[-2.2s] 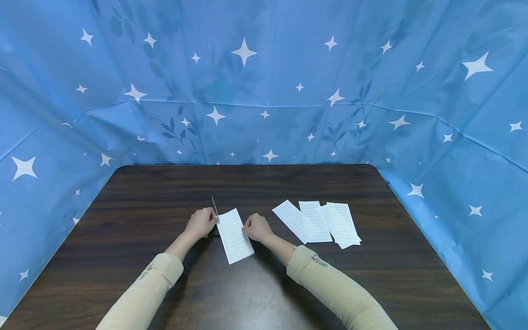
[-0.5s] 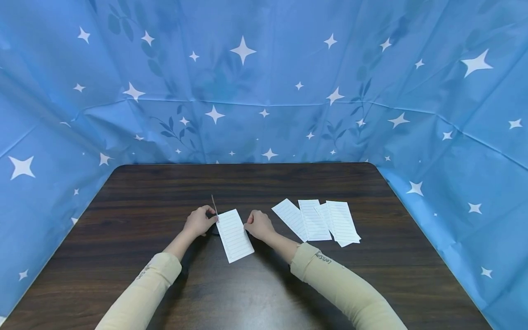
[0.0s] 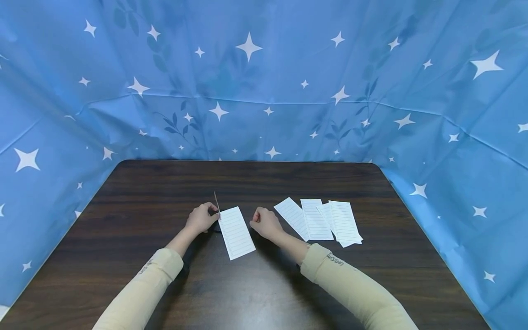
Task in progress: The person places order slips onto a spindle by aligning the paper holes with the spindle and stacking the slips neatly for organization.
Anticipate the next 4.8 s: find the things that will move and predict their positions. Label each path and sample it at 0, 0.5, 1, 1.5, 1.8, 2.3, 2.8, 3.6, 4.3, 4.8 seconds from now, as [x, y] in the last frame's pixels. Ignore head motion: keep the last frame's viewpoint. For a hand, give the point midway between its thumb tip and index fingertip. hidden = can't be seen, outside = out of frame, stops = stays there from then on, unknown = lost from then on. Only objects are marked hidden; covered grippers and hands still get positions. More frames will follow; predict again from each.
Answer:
right hand: [257, 223] [265, 226] [273, 223] [288, 221] [298, 223] [319, 222] [338, 219] [355, 210] [349, 214] [349, 210]

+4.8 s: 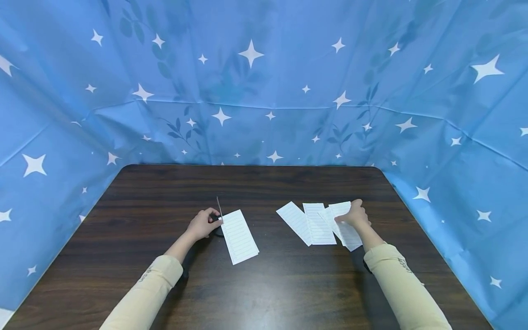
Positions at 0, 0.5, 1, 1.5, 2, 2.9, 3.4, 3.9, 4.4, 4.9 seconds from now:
white lined order slip: [346, 226] [345, 225] [347, 225] [347, 223] [346, 221] [338, 219] [329, 215] [317, 215] [301, 215] [288, 217]
right hand: [352, 214] [356, 211] [356, 213] [355, 210] [354, 206] [341, 202] [332, 200] [320, 199] [303, 200] [289, 202]

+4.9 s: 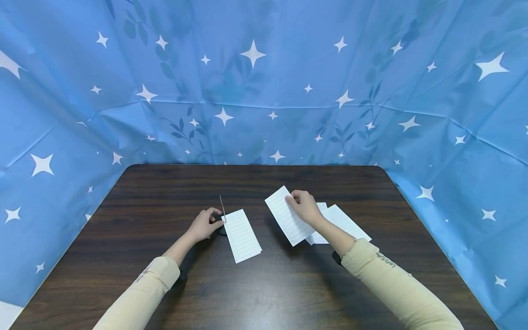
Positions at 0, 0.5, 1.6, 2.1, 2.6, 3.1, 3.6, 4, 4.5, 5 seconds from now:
white lined order slip: [290, 215] [280, 220] [249, 211] [240, 207] [238, 208] [238, 207] [237, 208] stops
left hand: [225, 219] [221, 218] [216, 198] [218, 193] [221, 192] stops
right hand: [292, 202] [281, 205] [253, 195] [244, 191] [241, 192] [241, 191] [241, 192] [242, 192] [242, 197] [244, 203]

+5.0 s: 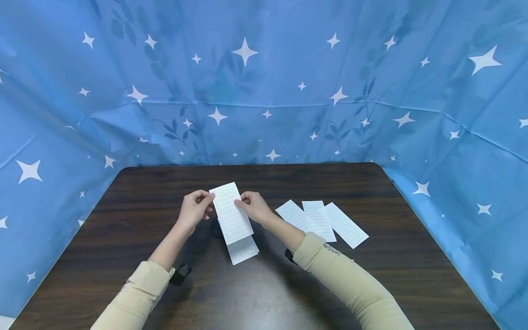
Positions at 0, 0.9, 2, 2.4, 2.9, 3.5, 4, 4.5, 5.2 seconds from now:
white lined order slip: [231, 213] [235, 225] [236, 234] stops
left hand: [217, 197] [219, 210] [220, 218] stops
right hand: [240, 204] [244, 217] [247, 225] [249, 229] [250, 230] [251, 231] [250, 230] [250, 227] [255, 220]

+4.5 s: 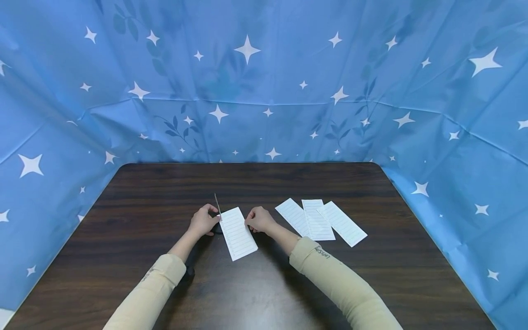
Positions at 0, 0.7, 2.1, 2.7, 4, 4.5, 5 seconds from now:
right hand: [250, 224] [255, 217] [293, 208] [306, 209] [333, 211] [340, 213] [346, 217]

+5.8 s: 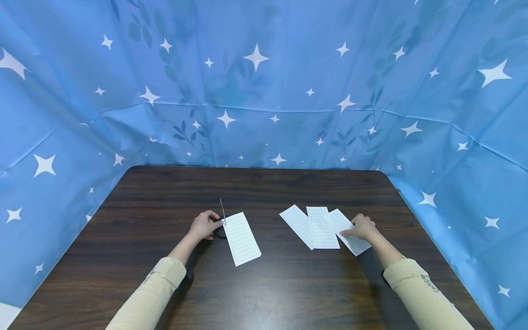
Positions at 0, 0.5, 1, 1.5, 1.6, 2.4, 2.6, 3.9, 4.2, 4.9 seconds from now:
white lined order slip: [349, 233] [349, 233] [347, 231] [346, 229] [346, 229] [344, 225] [343, 225] [315, 217] [305, 217] [283, 213]
right hand: [354, 230] [352, 231] [353, 228] [358, 223] [358, 222] [354, 220] [352, 219] [324, 209] [313, 208] [291, 205]

